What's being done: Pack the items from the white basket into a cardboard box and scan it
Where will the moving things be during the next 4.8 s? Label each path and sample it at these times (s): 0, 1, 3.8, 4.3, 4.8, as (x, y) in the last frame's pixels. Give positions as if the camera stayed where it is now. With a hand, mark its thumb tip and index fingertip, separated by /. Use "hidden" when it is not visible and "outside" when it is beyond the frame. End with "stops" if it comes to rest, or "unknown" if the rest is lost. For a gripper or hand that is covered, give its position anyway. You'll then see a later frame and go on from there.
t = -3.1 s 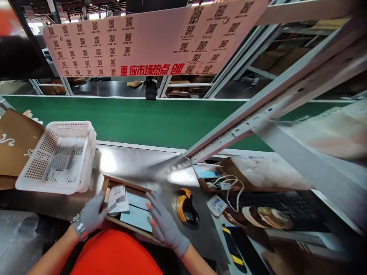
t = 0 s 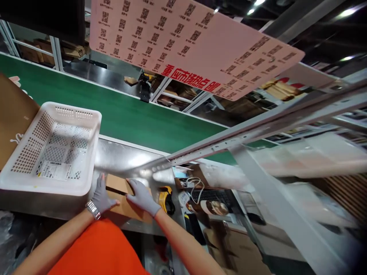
brown cardboard box: (123, 200) (130, 207) hidden hidden (131, 190)
yellow tape dispenser: (166, 201) (166, 201) (148, 197) (141, 184) (148, 191)
left hand: (118, 203)/(106, 174) (127, 208)/(129, 203) unknown
right hand: (127, 194)/(125, 180) (108, 185)/(108, 182) (147, 203)/(146, 193) (138, 189)/(136, 183) (149, 203)/(145, 193)

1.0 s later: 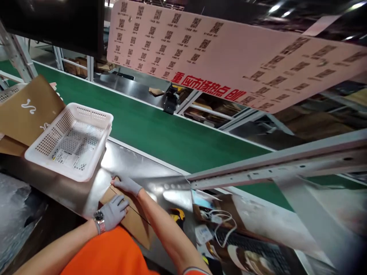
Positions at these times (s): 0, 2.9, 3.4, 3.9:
brown cardboard box: (127, 212) hidden hidden (133, 196)
yellow tape dispenser: (177, 218) (144, 204) (139, 190) (144, 199)
right hand: (110, 183)/(111, 181) (144, 211)/(147, 202) (138, 195)/(138, 189) (146, 212)/(145, 202)

